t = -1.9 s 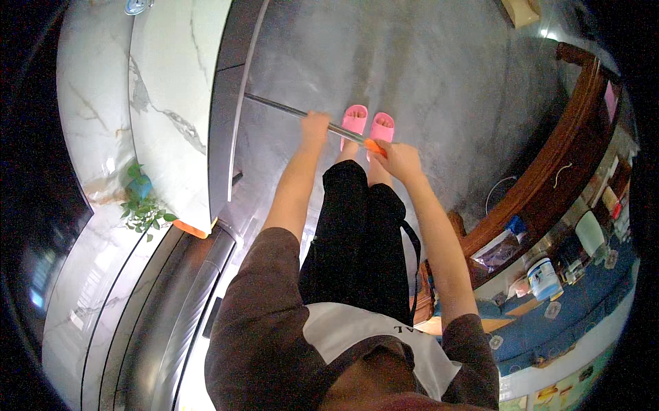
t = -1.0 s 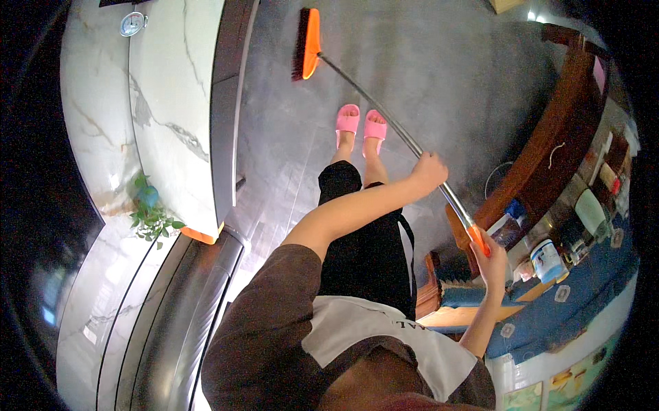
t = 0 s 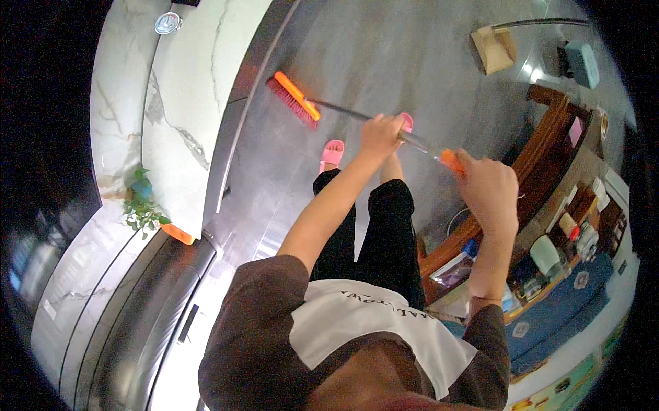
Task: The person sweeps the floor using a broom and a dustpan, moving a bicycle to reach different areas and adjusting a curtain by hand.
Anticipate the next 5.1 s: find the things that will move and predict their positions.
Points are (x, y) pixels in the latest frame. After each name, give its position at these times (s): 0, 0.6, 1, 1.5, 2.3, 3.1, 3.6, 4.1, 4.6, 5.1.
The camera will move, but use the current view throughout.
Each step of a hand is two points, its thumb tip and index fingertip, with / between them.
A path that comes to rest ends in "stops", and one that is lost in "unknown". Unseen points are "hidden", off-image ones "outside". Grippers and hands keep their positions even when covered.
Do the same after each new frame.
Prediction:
orange broom with metal handle: (355, 114) (402, 113) (390, 119) (442, 38) (489, 111) (368, 40) (334, 35) (325, 27) (396, 73) (380, 26)
left hand: (406, 128)/(398, 129) (460, 137)/(453, 130) (426, 123)/(421, 122) (484, 65)/(479, 61) (501, 184)/(502, 179) (397, 98)/(397, 96) (360, 77)/(358, 76) (340, 63)/(339, 61) (428, 145)/(429, 142) (409, 80)/(407, 79)
right hand: (465, 172)/(466, 159) (539, 166)/(535, 150) (493, 129)/(493, 127) (557, 100)/(553, 86) (543, 250)/(547, 238) (454, 150)/(454, 143) (396, 117)/(397, 115) (382, 92)/(382, 93) (472, 192)/(473, 186) (452, 129)/(452, 124)

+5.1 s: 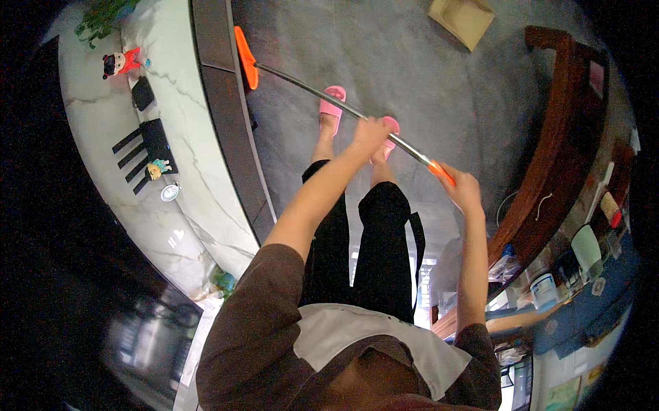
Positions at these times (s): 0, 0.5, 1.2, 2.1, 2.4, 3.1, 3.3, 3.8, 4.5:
orange broom with metal handle: (327, 98) (288, 67) (323, 88) (276, 8) (276, 8) (358, 133) (367, 136) (315, 117) (431, 101)
left hand: (385, 135)/(384, 131) (335, 94)/(335, 88) (378, 159)/(381, 155) (320, 36)/(316, 26) (314, 36)/(308, 24) (396, 230)/(406, 222) (422, 225)/(426, 215) (365, 119)/(356, 107) (434, 174)/(440, 163)
right hand: (441, 177)/(442, 166) (382, 116)/(384, 110) (418, 209)/(426, 205) (363, 47)/(367, 46) (348, 47)/(359, 49) (422, 288)/(429, 286) (463, 292)/(469, 284) (408, 129)/(428, 134) (462, 241)/(455, 257)

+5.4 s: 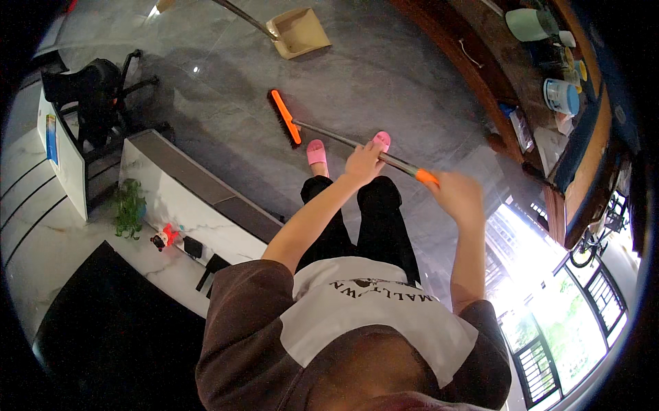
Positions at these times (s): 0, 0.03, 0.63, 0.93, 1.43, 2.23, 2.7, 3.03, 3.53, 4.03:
orange broom with metal handle: (348, 142) (347, 140) (399, 133) (407, 130) (385, 123) (358, 209) (349, 201) (345, 198) (271, 156) (208, 148)
beige long-handled dustpan: (297, 33) (297, 33) (297, 33) (297, 33) (297, 33) (301, 24) (261, 63) (243, 69) (256, 77) (256, 85)
left hand: (385, 164)/(383, 154) (384, 162)/(382, 152) (408, 156)/(410, 137) (253, 134)/(251, 128) (177, 23)/(168, 8) outside (166, 16)/(175, 0) (152, 38)/(161, 25) (169, 58)/(165, 50) (196, 55)/(194, 44)
right hand: (434, 186)/(437, 181) (433, 183)/(436, 177) (489, 195)/(489, 181) (492, 208)/(493, 194) (445, 229)/(453, 221) (340, 309)/(358, 307) (331, 280)/(345, 285) (322, 257)/(329, 263) (234, 209)/(247, 206) (172, 246)/(191, 230)

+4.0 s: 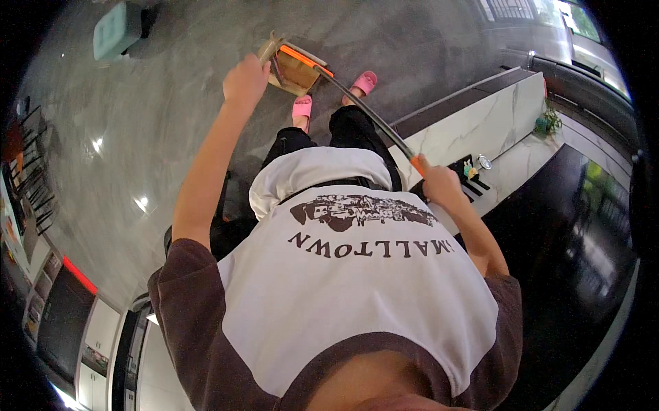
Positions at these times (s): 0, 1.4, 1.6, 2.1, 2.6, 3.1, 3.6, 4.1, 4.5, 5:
orange broom with metal handle: (360, 105) (366, 91) (378, 87) (425, 54) (475, 53) (496, 29) (502, 31) (519, 4) outside outside
beige long-handled dustpan: (295, 72) (280, 68) (283, 67) (304, 54) (355, 17) (396, 1) outside outside outside outside
left hand: (269, 66)/(253, 69) (237, 94)/(227, 93) (240, 90)/(226, 92) (265, 50)/(247, 50) outside/(312, 3) outside outside outside outside outside
right hand: (431, 184)/(425, 158) (421, 181)/(428, 158) (412, 174)/(411, 170) (434, 126)/(433, 131) (482, 103)/(472, 106) (502, 64)/(496, 67) (504, 52)/(502, 56) (535, 32)/(534, 38) (523, 2)/(522, 5) (527, 4)/(526, 8)

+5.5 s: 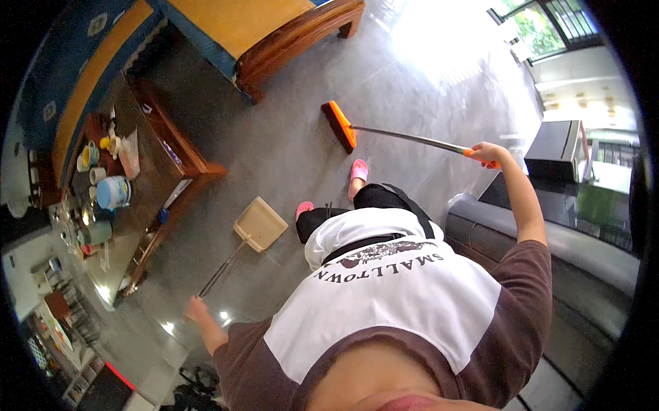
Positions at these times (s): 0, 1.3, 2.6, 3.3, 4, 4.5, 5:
orange broom with metal handle: (407, 137) (350, 108) (369, 82) (306, 96) (344, 119) (329, 86) (344, 85)
left hand: (202, 306)/(197, 302) (615, 227)/(621, 206) (278, 193)/(282, 199) (235, 165)/(235, 169) (269, 160)/(265, 163) (256, 163)/(252, 166) (260, 167)/(257, 169)
right hand: (471, 156)/(472, 156) (408, 110)/(413, 114) (420, 110)/(421, 120) (335, 138)/(332, 146) (380, 181)/(376, 188) (356, 140)/(352, 146) (358, 129)/(353, 134)

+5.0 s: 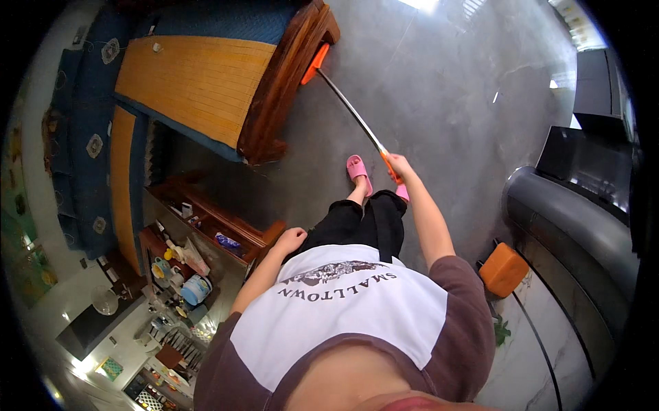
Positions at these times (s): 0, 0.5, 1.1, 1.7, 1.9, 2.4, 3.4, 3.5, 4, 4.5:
orange broom with metal handle: (352, 111) (382, 160) (328, 162) (423, 124) (417, 132) (469, 110) (417, 18) (399, 2) outside outside
left hand: (307, 235)/(306, 235) (396, 213)/(414, 196) (364, 176)/(357, 174) (467, 157)/(463, 153) (466, 158)/(457, 158) (500, 149)/(492, 147) (456, 73)/(456, 68) (436, 53)/(436, 47) (359, 1)/outside outside
right hand: (386, 155)/(383, 160) (416, 238)/(414, 233) (367, 191)/(381, 193) (505, 171)/(500, 159) (505, 164)/(500, 157) (526, 166)/(525, 158) (485, 45)/(488, 50) (463, 28)/(466, 25) outside outside

